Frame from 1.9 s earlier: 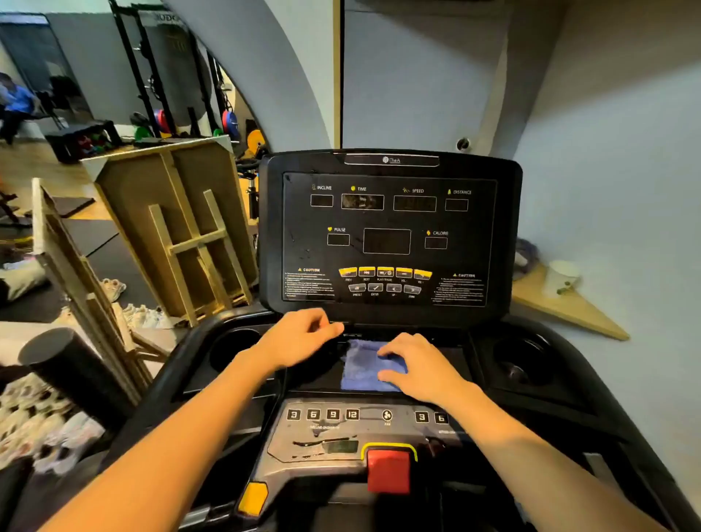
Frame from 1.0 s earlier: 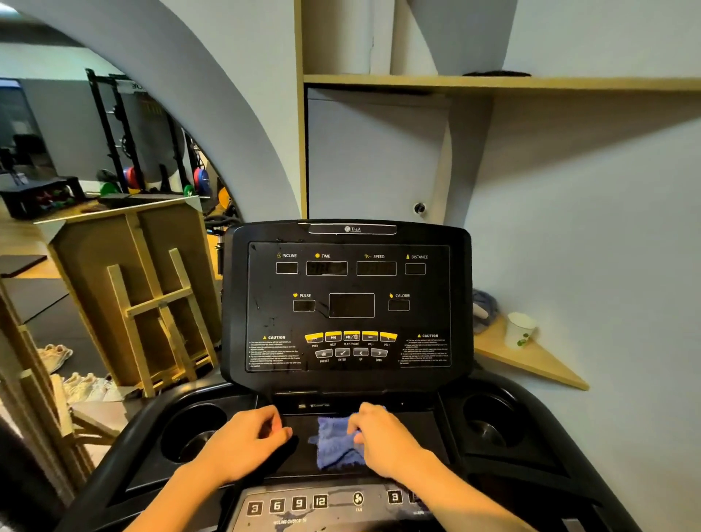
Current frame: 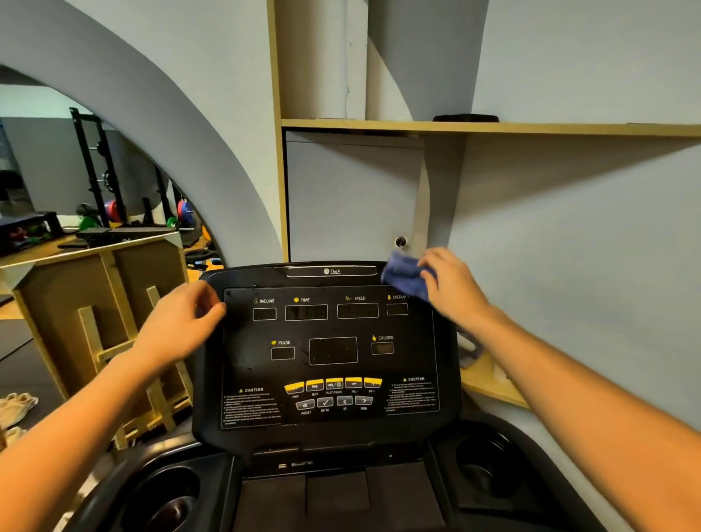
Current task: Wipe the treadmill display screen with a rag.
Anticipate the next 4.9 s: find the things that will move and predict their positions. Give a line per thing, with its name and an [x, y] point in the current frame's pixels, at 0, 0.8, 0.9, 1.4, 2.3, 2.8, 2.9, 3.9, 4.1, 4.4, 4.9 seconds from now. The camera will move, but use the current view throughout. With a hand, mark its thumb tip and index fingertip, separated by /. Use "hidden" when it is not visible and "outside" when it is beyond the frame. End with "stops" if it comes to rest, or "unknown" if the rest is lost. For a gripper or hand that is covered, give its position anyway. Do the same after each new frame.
blue rag: [407, 275] [402, 286] [389, 284] [345, 283] [235, 308] [239, 362] [238, 377] [259, 425] [277, 423] [313, 420] [380, 414]
left hand: [223, 305]/[217, 300] [214, 320]/[206, 274] [213, 321]/[205, 275] [210, 335]/[194, 297] [190, 331]/[202, 306] [192, 328]/[195, 302] [192, 326]/[195, 300] [204, 330]/[197, 300] [205, 331]/[197, 301] [208, 333]/[198, 301] [219, 338]/[198, 303]
right hand: [426, 280]/[419, 272] [389, 297]/[405, 270] [376, 296]/[393, 267] [323, 293]/[341, 261] [208, 334]/[215, 290] [192, 403]/[207, 349] [191, 417]/[207, 362] [245, 476]/[254, 418] [269, 475]/[276, 418] [311, 472]/[315, 416] [382, 464]/[382, 410]

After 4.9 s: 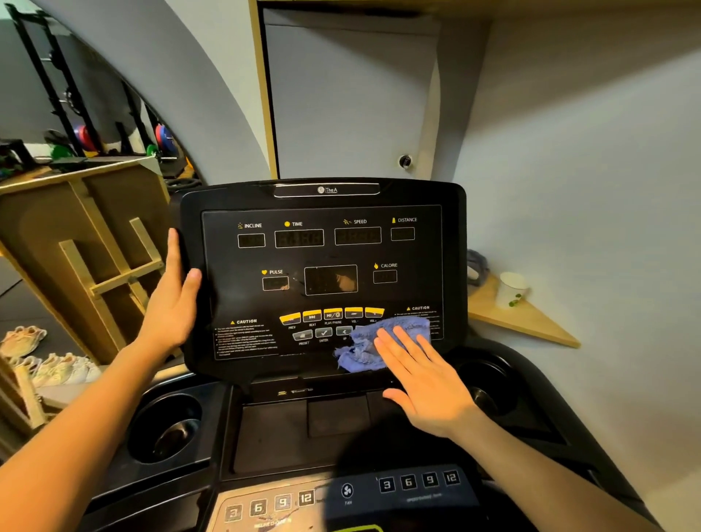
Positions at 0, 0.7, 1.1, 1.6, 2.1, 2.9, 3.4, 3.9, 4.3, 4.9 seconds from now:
blue rag: [382, 342] [409, 302] [413, 217] [374, 201] [261, 207] [270, 305] [311, 329] [328, 317] [327, 266] [321, 204]
left hand: [200, 267]/[171, 228] [198, 276]/[175, 236] [199, 281]/[175, 238] [199, 279]/[173, 238] stops
right hand: [384, 389]/[383, 338] [399, 325]/[411, 285] [395, 239]/[413, 205] [350, 215]/[372, 184] [235, 232]/[252, 190] [251, 340]/[258, 291] [293, 361]/[300, 315] [316, 340]/[320, 299] [311, 286]/[320, 246] [306, 222]/[315, 182]

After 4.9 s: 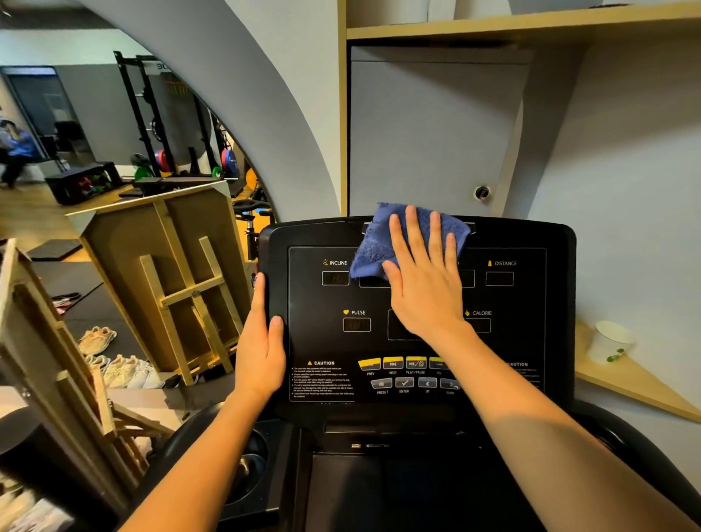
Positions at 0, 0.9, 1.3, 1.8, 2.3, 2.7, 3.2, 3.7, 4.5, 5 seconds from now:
blue rag: [411, 242] [524, 264] [531, 337] [526, 383] [538, 320] [540, 247] [477, 235] [361, 235] [291, 279] [300, 330]
left hand: [279, 313]/[259, 276] [279, 316]/[259, 276] [279, 315]/[261, 277] [279, 316]/[261, 276] [280, 316]/[260, 277] [283, 315]/[261, 276] [280, 314]/[260, 276] [277, 313]/[260, 273] [262, 305]/[263, 280] [269, 309]/[257, 272]
right hand: [393, 261]/[405, 219] [510, 287]/[524, 248] [519, 358]/[530, 319] [516, 404]/[522, 365] [524, 342]/[535, 304] [516, 262]/[541, 226] [448, 248]/[474, 209] [341, 252]/[357, 205] [277, 312]/[271, 260] [277, 375]/[271, 327]

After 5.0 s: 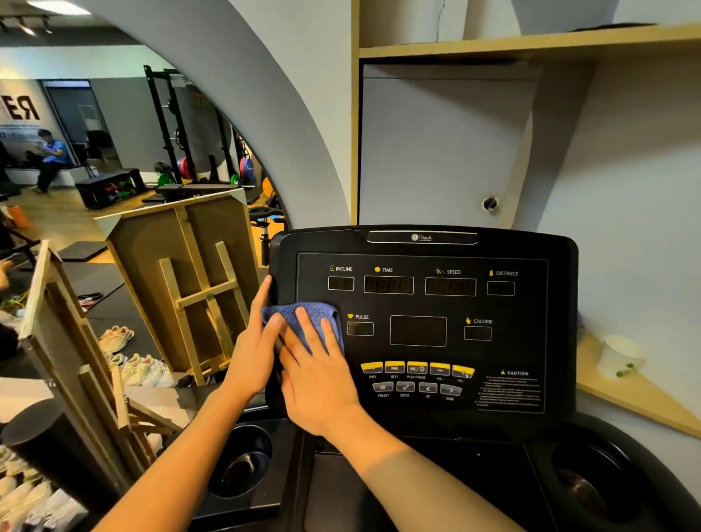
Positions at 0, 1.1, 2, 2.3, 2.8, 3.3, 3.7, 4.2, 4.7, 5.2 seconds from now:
blue rag: [306, 332] [369, 401] [501, 412] [531, 415] [535, 322] [514, 250] [422, 242] [334, 256] [313, 300] [313, 369]
left hand: [277, 310]/[267, 275] [294, 342]/[269, 300] [298, 384]/[270, 337] [296, 385]/[269, 340] [296, 385]/[268, 341] [297, 382]/[267, 341] [296, 381]/[265, 339] [295, 379]/[263, 338] [281, 378]/[266, 341] [269, 317]/[262, 278]
right hand: [283, 374]/[279, 329] [370, 452]/[364, 399] [508, 454]/[500, 409] [531, 448]/[530, 404] [528, 342]/[542, 304] [493, 269]/[515, 233] [404, 257]/[423, 218] [319, 281]/[329, 237] [303, 335]/[304, 288] [311, 408]/[301, 359]

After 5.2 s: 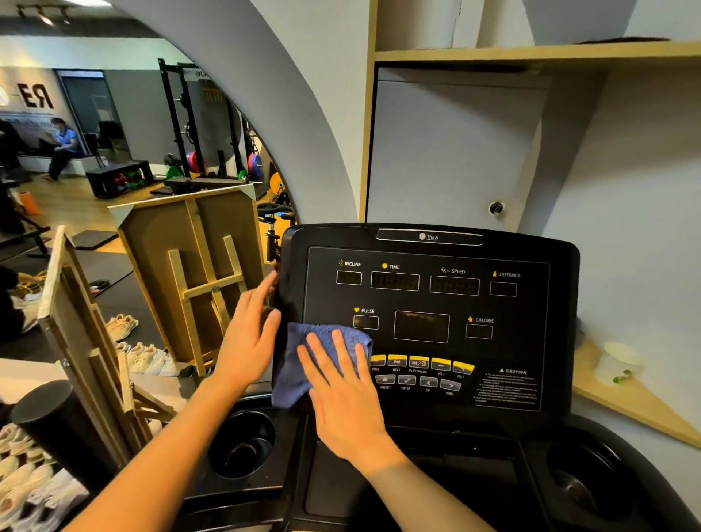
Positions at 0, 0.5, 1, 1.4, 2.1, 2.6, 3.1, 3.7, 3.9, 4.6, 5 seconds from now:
blue rag: [319, 359] [346, 387] [424, 402] [486, 402] [511, 333] [502, 283] [429, 264] [363, 287] [361, 302] [389, 356] [434, 359]
left hand: [280, 306]/[274, 269] [307, 285]/[290, 246] stops
right hand: [315, 396]/[308, 349] [352, 419]/[339, 373] [433, 427]/[420, 383] [491, 425]/[481, 387] [510, 358]/[501, 315] [486, 304]/[495, 267] [414, 287]/[425, 248] [353, 314]/[352, 273] [350, 328]/[348, 287] [391, 384]/[383, 340] [437, 385]/[427, 340]

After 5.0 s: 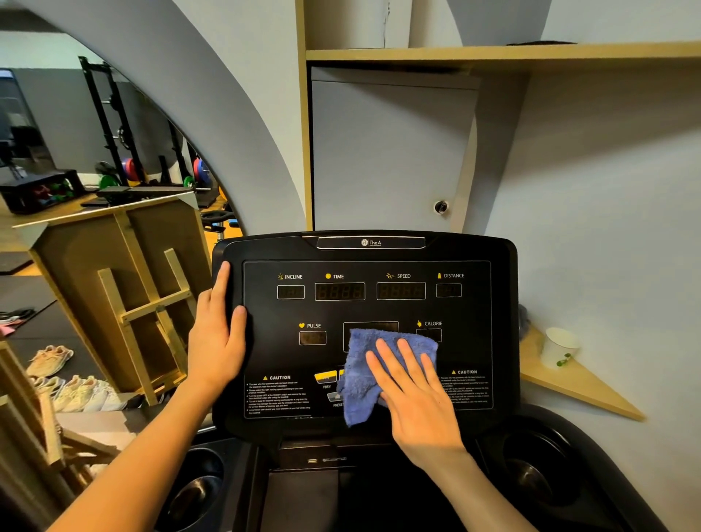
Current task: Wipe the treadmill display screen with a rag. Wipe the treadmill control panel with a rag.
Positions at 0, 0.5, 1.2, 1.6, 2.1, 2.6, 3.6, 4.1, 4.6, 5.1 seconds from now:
blue rag: [387, 369] [399, 322] [323, 315] [307, 331] [467, 337] [593, 471] outside outside outside outside
left hand: [243, 303]/[223, 264] [243, 302]/[223, 263] [243, 302]/[223, 263] [226, 314]/[201, 268] [155, 416]/[137, 349] outside/[188, 487] outside outside outside outside
right hand: [392, 395]/[378, 350] [394, 355]/[392, 308] [319, 349]/[312, 298] [316, 353]/[295, 325] [482, 361]/[476, 324] [616, 498]/[597, 452] outside outside outside outside

